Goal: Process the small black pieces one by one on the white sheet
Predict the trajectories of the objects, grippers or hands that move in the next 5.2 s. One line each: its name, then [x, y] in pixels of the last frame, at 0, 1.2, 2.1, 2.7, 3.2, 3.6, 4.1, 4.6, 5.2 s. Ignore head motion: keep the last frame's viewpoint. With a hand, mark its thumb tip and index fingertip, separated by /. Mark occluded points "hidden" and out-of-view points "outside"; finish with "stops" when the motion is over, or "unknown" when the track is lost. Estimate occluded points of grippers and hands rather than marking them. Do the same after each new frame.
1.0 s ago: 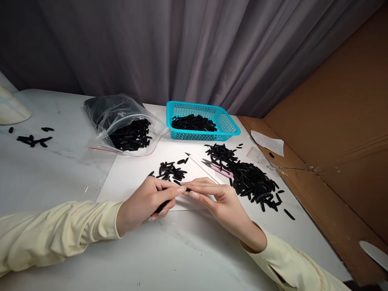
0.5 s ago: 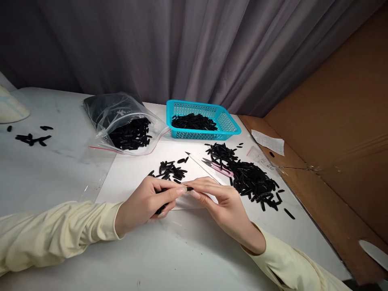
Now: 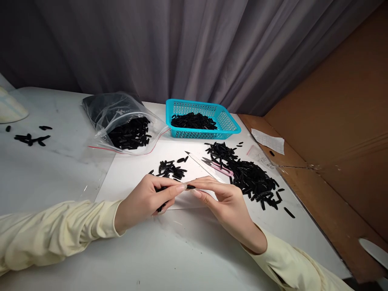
handful of small black pieces: [161, 206] [158, 197] [158, 183] [159, 179] [165, 186] [165, 190] [162, 200] [162, 186] [163, 200]
small black piece: [190, 187] [191, 194] [205, 148] hidden hidden hidden hidden hidden hidden
small black piece: hidden hidden hidden hidden hidden [191, 187] [186, 193] [192, 177] [190, 183]
left hand: [184, 186]/[170, 208] [183, 192]/[182, 209] [177, 162]/[184, 175] [173, 155]/[181, 175] [182, 166]/[176, 183] [182, 185]/[193, 186] [182, 192]/[197, 184] [179, 181]/[188, 179] [188, 183]/[192, 185]
right hand: [195, 191]/[187, 186] [196, 192]/[193, 197] [209, 146]/[206, 149] [184, 174]/[183, 176] [171, 182]/[167, 187] [191, 183]/[192, 185] [189, 192]/[192, 183] [194, 183]/[193, 177] [194, 179]/[195, 184]

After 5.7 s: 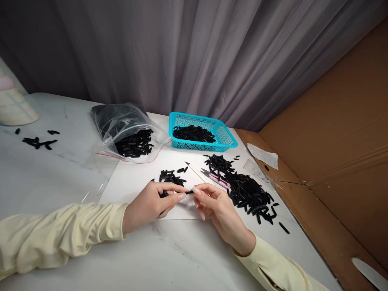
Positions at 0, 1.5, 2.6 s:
handful of small black pieces: [164, 195] [160, 204] [160, 205]
left hand: [186, 194]/[189, 194] [180, 198]/[192, 190] [181, 202]/[192, 191]
right hand: [194, 188]/[194, 195] [194, 196]/[186, 199] [193, 201]/[186, 202]

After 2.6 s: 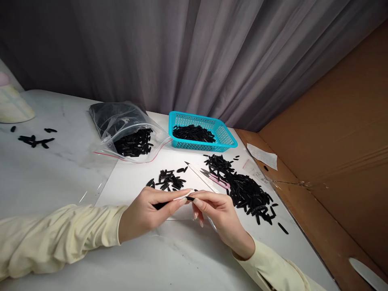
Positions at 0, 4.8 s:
left hand: [180, 202]/[192, 192] [186, 185]/[188, 192]

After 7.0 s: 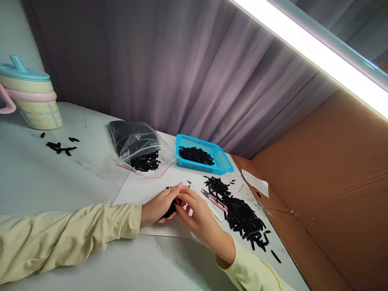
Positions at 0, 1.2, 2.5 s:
left hand: [186, 183]/[186, 206] [185, 214]/[191, 213] [184, 211]/[188, 210]
right hand: [179, 206]/[168, 200] [193, 217]/[199, 207] [198, 221]/[197, 207]

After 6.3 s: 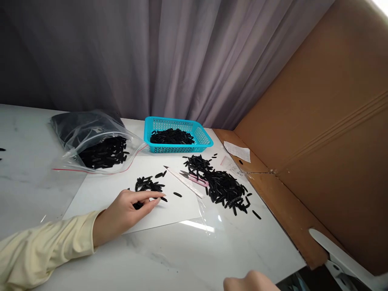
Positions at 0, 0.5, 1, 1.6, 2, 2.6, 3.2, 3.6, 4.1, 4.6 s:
handful of small black pieces: [138, 205] [135, 205] [132, 207] [131, 213] [133, 214] [138, 204] [136, 198] stops
small black piece: [164, 199] [163, 197] [161, 199] [161, 201] [161, 200] [175, 164] hidden hidden hidden hidden
left hand: [156, 200]/[163, 197] [155, 199]/[163, 195] [152, 199]/[164, 195] [152, 204]/[166, 197] [152, 204]/[167, 192] [153, 184]/[162, 179] [147, 172]/[161, 177] [148, 173]/[162, 178] [143, 168]/[161, 176] [144, 166]/[159, 177]

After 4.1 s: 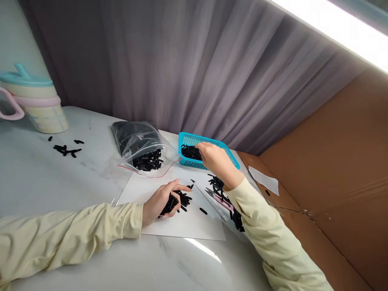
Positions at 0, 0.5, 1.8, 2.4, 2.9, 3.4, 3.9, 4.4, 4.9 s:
handful of small black pieces: [169, 205] [171, 206] [174, 223] [172, 231] [171, 230] [174, 231] [169, 212] [172, 219] [174, 221]
small black piece: hidden [176, 196] [197, 221] [198, 226] [198, 225] [199, 225] hidden hidden hidden
left hand: [180, 178]/[191, 189] [182, 178]/[191, 190] [190, 220]/[202, 217] [186, 226]/[201, 225] [185, 223]/[203, 220] [187, 224]/[207, 219] [184, 187]/[191, 191] [190, 193]/[192, 212] [193, 204]/[194, 210]
right hand: [204, 151]/[198, 153] [179, 202]/[173, 202] [201, 230]/[204, 217] [201, 229]/[203, 220] [203, 232]/[202, 225] [202, 230]/[202, 225] [225, 196]/[223, 198] [178, 215]/[181, 222] [194, 205]/[196, 211]

